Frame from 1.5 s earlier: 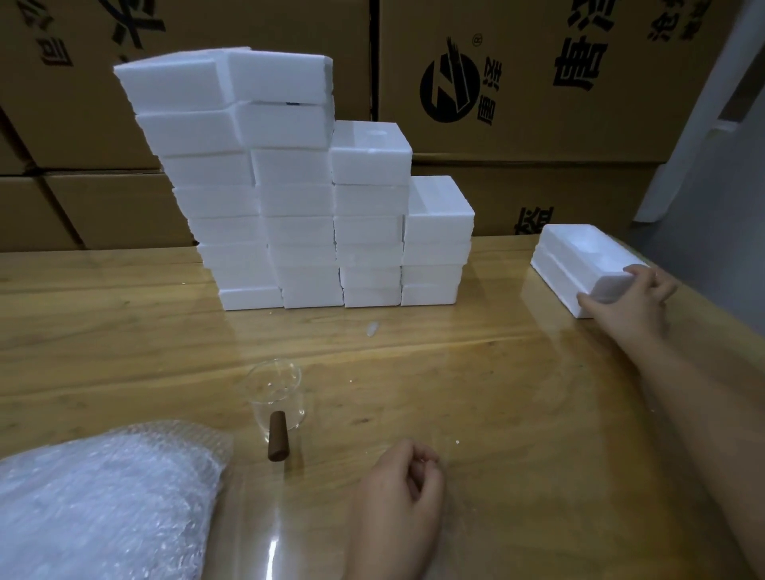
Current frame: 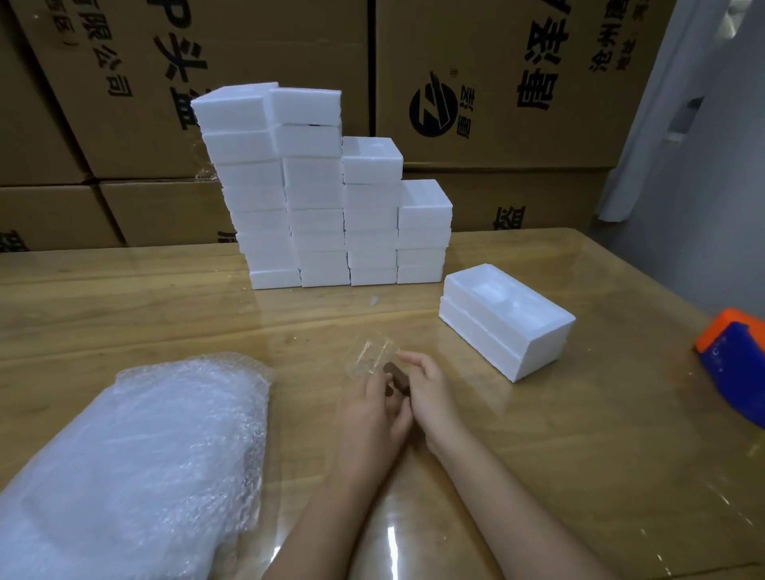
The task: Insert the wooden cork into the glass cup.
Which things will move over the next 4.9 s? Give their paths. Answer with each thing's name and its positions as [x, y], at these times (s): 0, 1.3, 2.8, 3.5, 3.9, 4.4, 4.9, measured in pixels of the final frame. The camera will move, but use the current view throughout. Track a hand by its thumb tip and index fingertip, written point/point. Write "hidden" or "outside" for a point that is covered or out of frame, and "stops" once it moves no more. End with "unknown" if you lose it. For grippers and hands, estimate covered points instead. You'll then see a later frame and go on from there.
glass cup with wooden handle: [375, 362] [371, 353] [375, 377] [362, 385] [381, 375] [389, 364] [386, 373]
left hand: [405, 399]/[391, 379] [349, 354]/[363, 344] [362, 360]/[371, 344] [343, 353]/[362, 360] [361, 361]/[361, 330] [383, 366]/[397, 364] [402, 372]/[408, 369]
right hand: [401, 365]/[391, 357] [404, 350]/[396, 377] [382, 356]/[392, 331] [373, 369]/[364, 338] [392, 349]/[391, 338] [415, 334]/[363, 358] [423, 343]/[383, 350]

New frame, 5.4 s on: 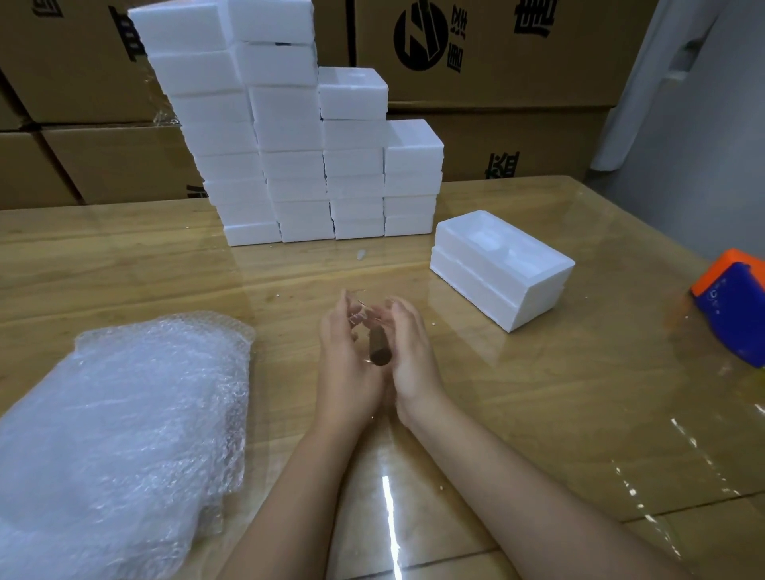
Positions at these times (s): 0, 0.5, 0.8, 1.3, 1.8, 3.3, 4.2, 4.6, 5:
glass cup with wooden handle: [372, 328] [376, 340] [377, 335] [366, 318] [376, 319] [379, 321] [355, 329] [325, 337] [343, 336]
left hand: [392, 343]/[348, 286] [356, 309]/[343, 297] [415, 325]/[378, 304] [404, 329]/[351, 280] [407, 334]/[358, 284] [413, 336]/[362, 287] [350, 319]/[364, 312] [307, 311]/[326, 302] [334, 309]/[346, 299]
right hand: [387, 307]/[373, 302] [393, 291]/[349, 314] [395, 289]/[357, 300] [370, 324]/[344, 322] [395, 308]/[364, 300] [382, 335]/[368, 319] [358, 324]/[347, 286] [333, 354]/[329, 307] [324, 348]/[344, 283]

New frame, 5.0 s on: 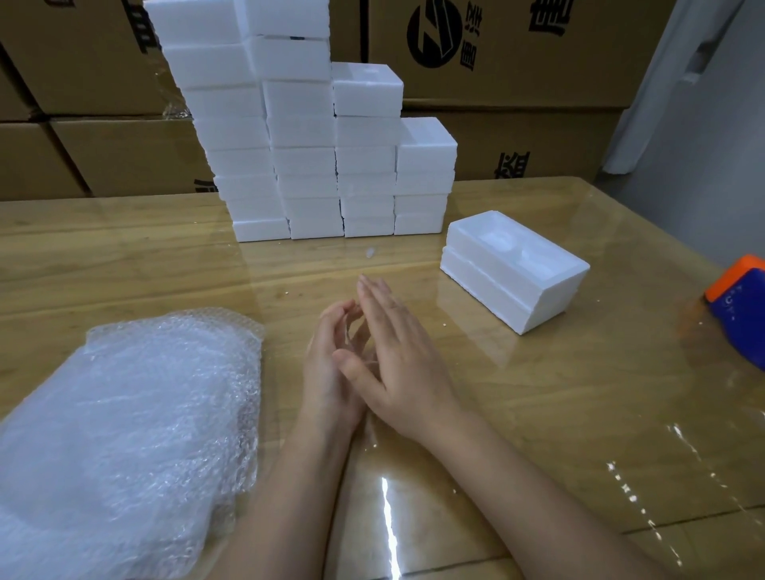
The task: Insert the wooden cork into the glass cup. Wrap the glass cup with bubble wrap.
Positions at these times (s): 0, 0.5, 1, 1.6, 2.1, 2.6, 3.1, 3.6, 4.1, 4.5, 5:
glass cup with wooden handle: [356, 336] [350, 355] [364, 340] [364, 351] [368, 336] [351, 333] [387, 378] [457, 340] [491, 362] stops
bubble wrap bag: hidden hidden hidden hidden hidden hidden [148, 413] [158, 393] [227, 436] [301, 416] [406, 370]
left hand: [347, 308]/[359, 298] [342, 306]/[373, 303] [374, 311]/[363, 300] [378, 323]/[402, 331] [367, 315]/[362, 304] [315, 316]/[354, 351] [353, 328]/[381, 394] [198, 478]/[211, 468] [151, 280]/[182, 277] [163, 257]/[189, 248] [336, 451]/[348, 404]
right hand: [339, 347]/[358, 282] [347, 348]/[322, 321] [379, 301]/[361, 289] [361, 344]/[354, 320] [386, 299]/[363, 307] [339, 342]/[364, 301] [400, 355]/[379, 338] [484, 348]/[475, 337] [394, 401]/[380, 383] [382, 391]/[361, 377] [391, 301]/[391, 314]

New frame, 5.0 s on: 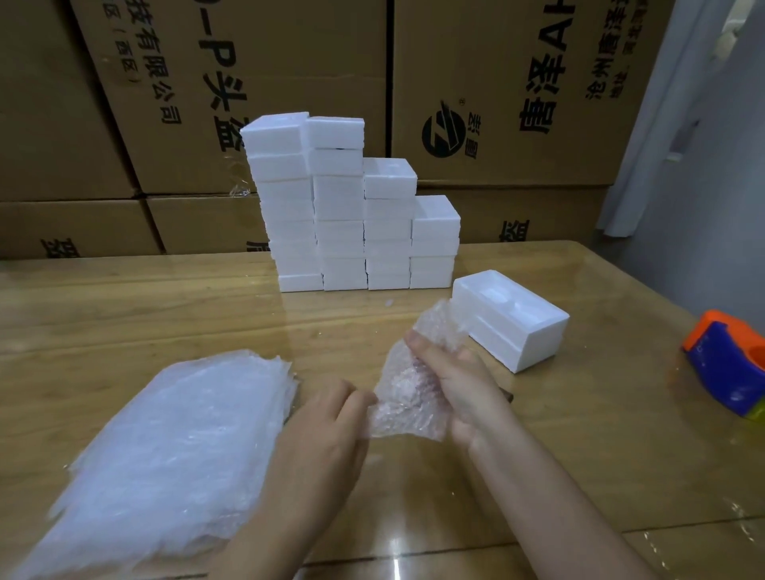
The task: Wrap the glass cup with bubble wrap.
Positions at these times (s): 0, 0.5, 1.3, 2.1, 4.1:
glass cup with wooden handle: [502, 393] [502, 393] [460, 375] [421, 397] [383, 390]
bubble wrap bag: [412, 383] [389, 394] [356, 368] [392, 389] [407, 396]
left hand: [360, 448]/[370, 408] [401, 358]/[374, 378] [326, 295]/[332, 301] [382, 315]/[384, 317] [366, 332]/[392, 346]
right hand: [402, 332]/[403, 344] [360, 374]/[397, 382] [438, 329]/[441, 351] [460, 409]/[456, 442] [424, 398]/[409, 410]

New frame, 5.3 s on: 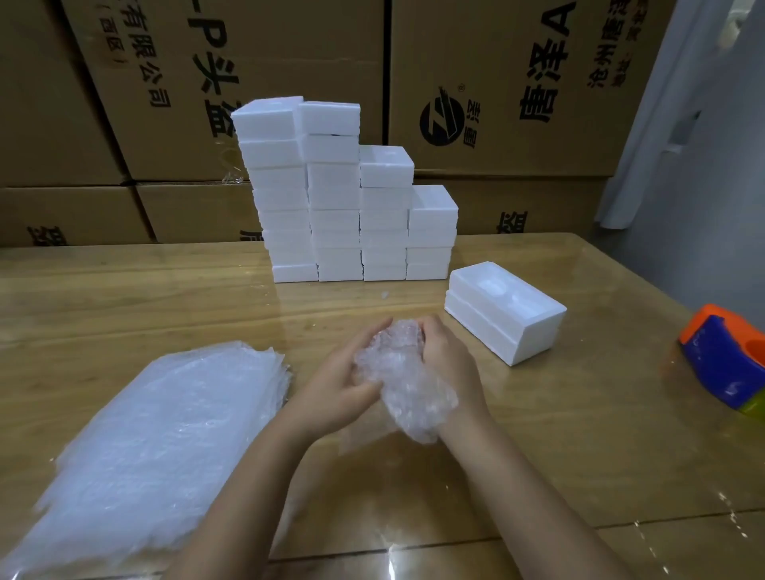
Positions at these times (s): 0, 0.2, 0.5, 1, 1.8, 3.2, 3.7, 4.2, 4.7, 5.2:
glass cup with wooden handle: [394, 371] [380, 362] [378, 359] [397, 359] [397, 360] [402, 379] [372, 375] [376, 389] [375, 388] [341, 359]
bubble wrap bag: [400, 380] [379, 361] [377, 354] [397, 354] [397, 358] [402, 377] [372, 375] [374, 389] [375, 388] [341, 359]
white foam box tray: [507, 301] [507, 301] [507, 301] [507, 301] [507, 301] [507, 301] [507, 301] [507, 301] [507, 301] [440, 289]
left hand: [387, 375]/[396, 310] [370, 356]/[383, 317] [361, 368]/[387, 323] [381, 360]/[389, 316] [375, 367]/[386, 312] [412, 396]/[404, 324] [394, 406]/[378, 348] [415, 422]/[398, 360] [406, 409]/[384, 366] [340, 349]/[346, 323]
right hand: [400, 347]/[402, 346] [382, 374]/[385, 324] [374, 361]/[388, 322] [400, 358]/[402, 327] [405, 372]/[386, 333] [416, 370]/[429, 371] [411, 370]/[410, 332] [376, 443]/[374, 395] [437, 318]/[427, 314] [482, 319]/[474, 310]

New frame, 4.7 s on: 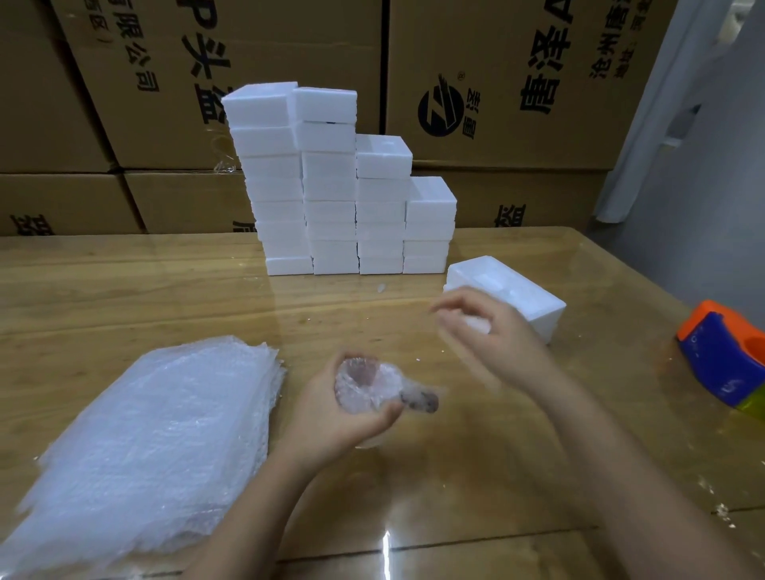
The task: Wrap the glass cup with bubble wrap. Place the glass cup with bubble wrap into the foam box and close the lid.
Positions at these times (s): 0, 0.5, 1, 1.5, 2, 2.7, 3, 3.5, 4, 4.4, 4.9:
glass cup with wooden handle: [372, 386] [337, 357] [375, 382] [365, 337] [349, 390] [364, 386] [364, 386] [364, 386] hidden hidden hidden
bubble wrap bag: [372, 386] [337, 357] [375, 382] [365, 337] [349, 390] [364, 386] [364, 386] [364, 386] hidden hidden hidden
white foam box tray: [507, 291] [438, 284] [421, 393] [421, 393] [385, 413] [391, 407] [394, 405] [391, 421] [391, 421] [392, 430] [393, 429]
white foam box lid: [538, 334] [538, 334] [538, 334] [538, 334] [538, 334] [480, 313] [498, 303] [414, 315] [393, 371] [391, 377] [393, 377]
left hand: [404, 409]/[381, 363] [335, 347]/[342, 319] [402, 414]/[388, 342] [374, 364]/[352, 289] [331, 411]/[327, 391] [336, 411]/[325, 383] [336, 411]/[323, 385] [336, 304]/[347, 305] [346, 344]/[332, 363] [343, 355]/[328, 374] [347, 358]/[340, 395]
right hand: [436, 314]/[425, 310] [481, 315]/[473, 306] [428, 338]/[413, 318] [379, 315]/[377, 320] [374, 362]/[370, 373] [497, 317]/[464, 302] [530, 334]/[525, 333] [498, 282]/[461, 271] [438, 339]/[438, 347] [432, 347]/[433, 355] [430, 355]/[428, 359]

